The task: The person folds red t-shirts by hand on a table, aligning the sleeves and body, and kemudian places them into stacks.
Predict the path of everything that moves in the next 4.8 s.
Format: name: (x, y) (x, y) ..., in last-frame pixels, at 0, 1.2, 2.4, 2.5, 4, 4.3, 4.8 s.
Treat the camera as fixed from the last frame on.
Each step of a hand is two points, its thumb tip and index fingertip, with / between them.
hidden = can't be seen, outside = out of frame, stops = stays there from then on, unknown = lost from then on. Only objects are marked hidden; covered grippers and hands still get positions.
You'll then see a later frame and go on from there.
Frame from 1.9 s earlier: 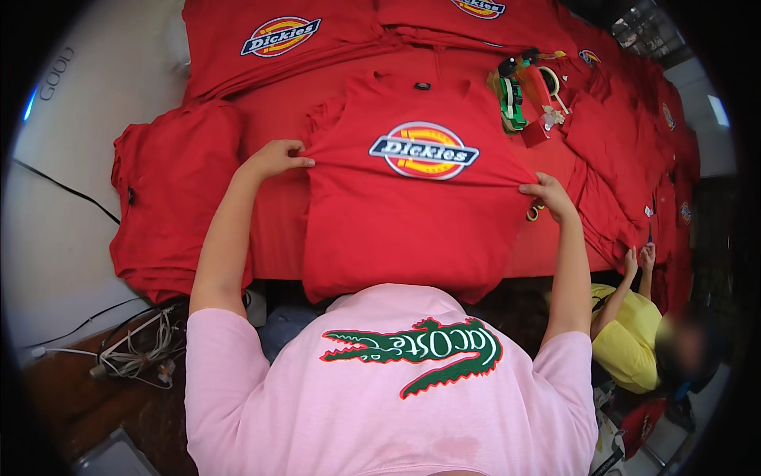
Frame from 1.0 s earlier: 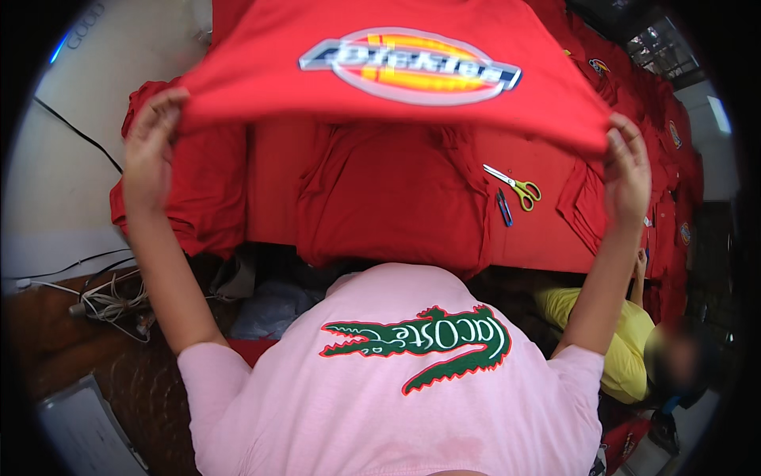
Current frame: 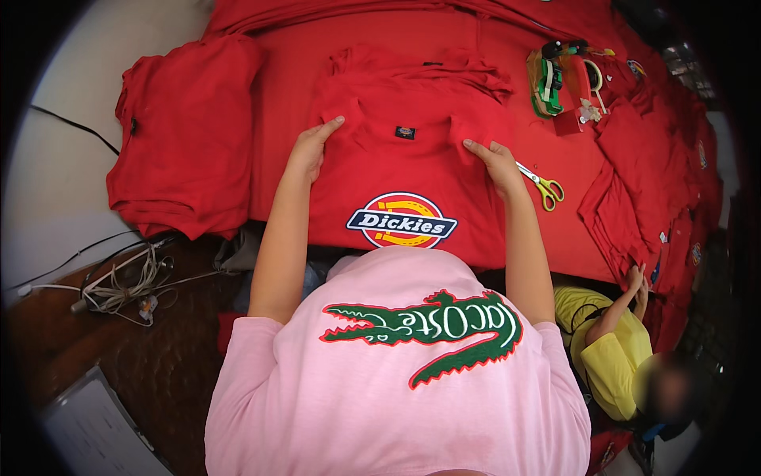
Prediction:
red Dickies t-shirt: (402, 196) (413, 180) (404, 187) (404, 187) (393, 165) (378, 168) (370, 167)
blue thread snips: (524, 204) (524, 204) hidden hidden (517, 165) (476, 135) (475, 134)
left hand: (340, 119)/(343, 121) (478, 174)/(489, 144) (374, 141)/(360, 105) (374, 141)/(360, 104) (456, 127)/(447, 120) (453, 130)/(451, 119) (449, 132)/(450, 122)
right hand: (469, 140)/(466, 143) (486, 205)/(488, 199) (471, 116)/(482, 93) (473, 111)/(485, 89) (508, 164)/(513, 163) (467, 138)/(477, 130) (468, 137)/(473, 131)

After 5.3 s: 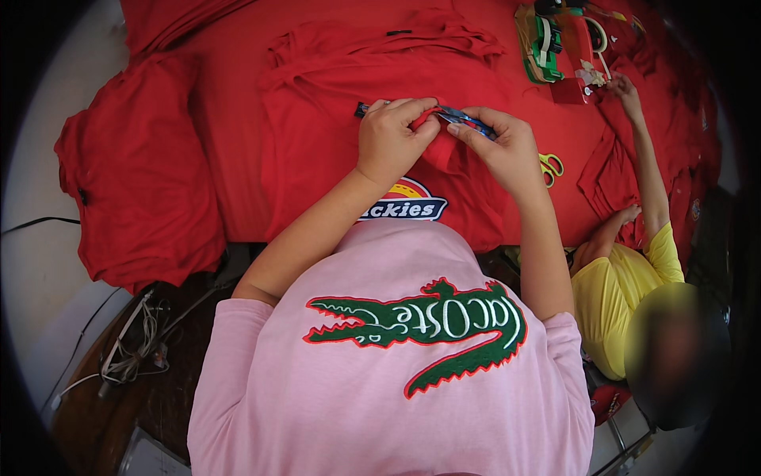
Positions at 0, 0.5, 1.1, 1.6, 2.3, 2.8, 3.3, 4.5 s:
red Dickies t-shirt: (345, 167) (345, 167) (347, 166) (344, 168) (350, 163) (406, 170) (390, 172) (381, 159)
blue thread snips: (464, 120) (464, 120) (476, 113) (466, 126) (506, 118) (499, 197) (524, 196) (516, 200)
left hand: (432, 119)/(431, 105) (431, 119)/(431, 105) (436, 111)/(429, 98) (433, 119)/(434, 107) (447, 104)/(443, 100) (434, 66)/(438, 79) (372, 31)/(388, 40) (289, 234)/(272, 230)
right hand: (455, 127)/(458, 117) (456, 126)/(456, 118) (463, 118)/(465, 112) (456, 132)/(462, 127) (494, 119)/(494, 114) (475, 207)/(492, 209) (516, 194)/(509, 194) (489, 230)/(495, 220)

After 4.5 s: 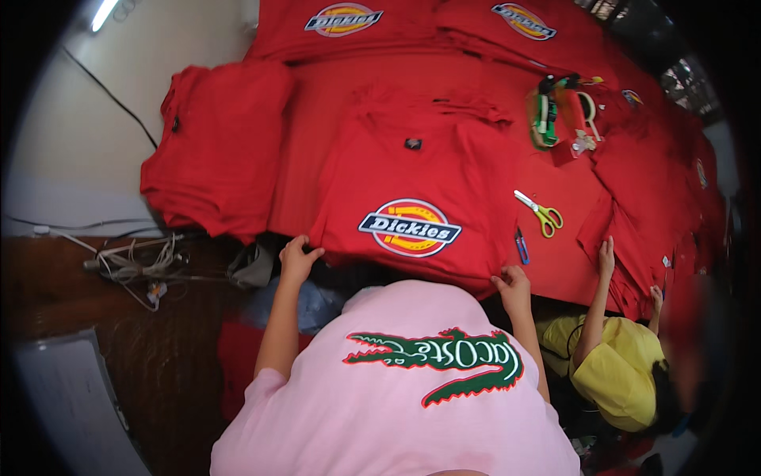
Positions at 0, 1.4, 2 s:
red Dickies t-shirt: (411, 202) outside hidden
left hand: (319, 247)/(306, 240) outside (366, 183)/(368, 177)
right hand: (495, 278)/(501, 270) (635, 12)/(635, 5) (503, 212)/(507, 198)

